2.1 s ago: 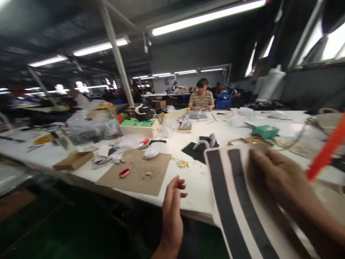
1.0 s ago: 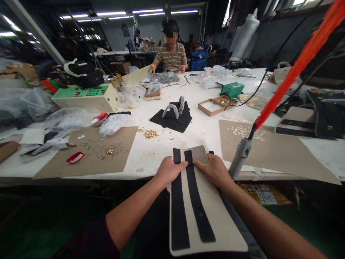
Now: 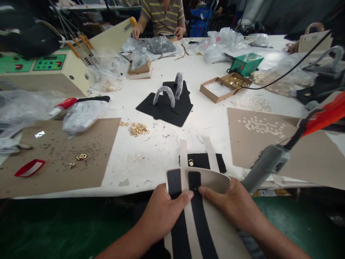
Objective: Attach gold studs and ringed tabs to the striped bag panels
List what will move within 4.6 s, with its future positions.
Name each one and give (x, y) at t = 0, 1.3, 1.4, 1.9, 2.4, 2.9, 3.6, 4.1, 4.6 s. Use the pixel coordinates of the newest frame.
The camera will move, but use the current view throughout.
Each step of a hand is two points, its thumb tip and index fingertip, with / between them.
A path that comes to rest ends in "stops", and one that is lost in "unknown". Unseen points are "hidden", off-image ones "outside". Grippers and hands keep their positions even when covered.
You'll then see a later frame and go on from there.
beige and black striped bag panel with wrapped handle: (201, 227) (205, 211) (203, 209) (202, 197) (194, 178) (194, 185) (191, 187) (191, 189) (196, 192)
small metal backing washer: hidden hidden hidden hidden (291, 133) (286, 157) (296, 164) (294, 177) (285, 192)
left hand: (192, 190)/(193, 188) (187, 165)/(179, 148) (186, 164)/(175, 142) (191, 164)/(190, 157) (190, 163)/(187, 155) (192, 164)/(189, 155) (193, 166)/(190, 157) (193, 166)/(190, 157) (192, 171)/(191, 162)
right hand: (199, 186)/(196, 181) (197, 160)/(196, 159) (196, 161)/(196, 159) (212, 172)/(214, 152) (294, 136)/(286, 131) (292, 157)/(287, 157) (302, 170)/(291, 163) (298, 181)/(289, 176) (285, 201)/(278, 193)

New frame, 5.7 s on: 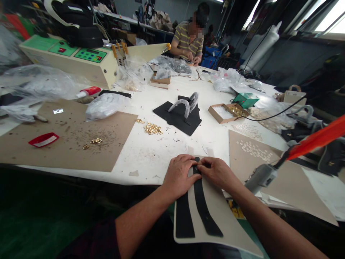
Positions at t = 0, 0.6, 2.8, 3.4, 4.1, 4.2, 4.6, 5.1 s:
beige and black striped bag panel with wrapped handle: (202, 201) (201, 197) hidden (201, 190) (186, 148) (165, 150) (170, 229) hidden
grey electric screwdriver: (260, 178) (257, 180) hidden (252, 191) (271, 202) (278, 200) stops
right hand: (200, 165)/(199, 169) (241, 186)/(245, 186) unknown

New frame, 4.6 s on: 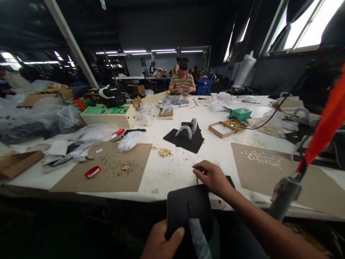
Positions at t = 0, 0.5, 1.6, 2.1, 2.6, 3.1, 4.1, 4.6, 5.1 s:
beige and black striped bag panel with wrapped handle: (190, 224) hidden (181, 183) (182, 184) (180, 183) (180, 185) (231, 249) (222, 218) (220, 215)
gold ringed stud: hidden (170, 153) (207, 179) (208, 180) (205, 179) (207, 178) (207, 178) hidden hidden
small metal backing washer: hidden hidden hidden hidden hidden hidden outside (227, 237) (224, 231)
right hand: (196, 171)/(193, 170) (171, 155)/(171, 154) (209, 180)/(208, 180) (209, 181)/(207, 180) (207, 180)/(205, 180) (215, 177)/(212, 171) (227, 206)/(220, 207) (217, 180)/(215, 180) (213, 177)/(213, 177)

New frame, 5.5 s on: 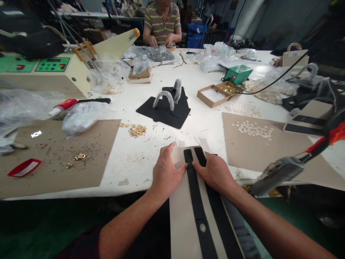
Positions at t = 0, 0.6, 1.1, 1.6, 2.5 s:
beige and black striped bag panel with wrapped handle: (201, 209) (194, 189) (195, 177) (197, 188) (199, 210)
small metal backing washer: hidden hidden (274, 133) (283, 162) (267, 201)
left hand: (185, 162)/(176, 143) (190, 164)/(189, 157) (190, 163)/(187, 155) (194, 164)/(189, 156) (192, 170)/(190, 162)
right hand: (195, 161)/(196, 159) (241, 171)/(244, 157) (278, 135)/(273, 136) (283, 162)/(278, 164) (269, 207)/(260, 198)

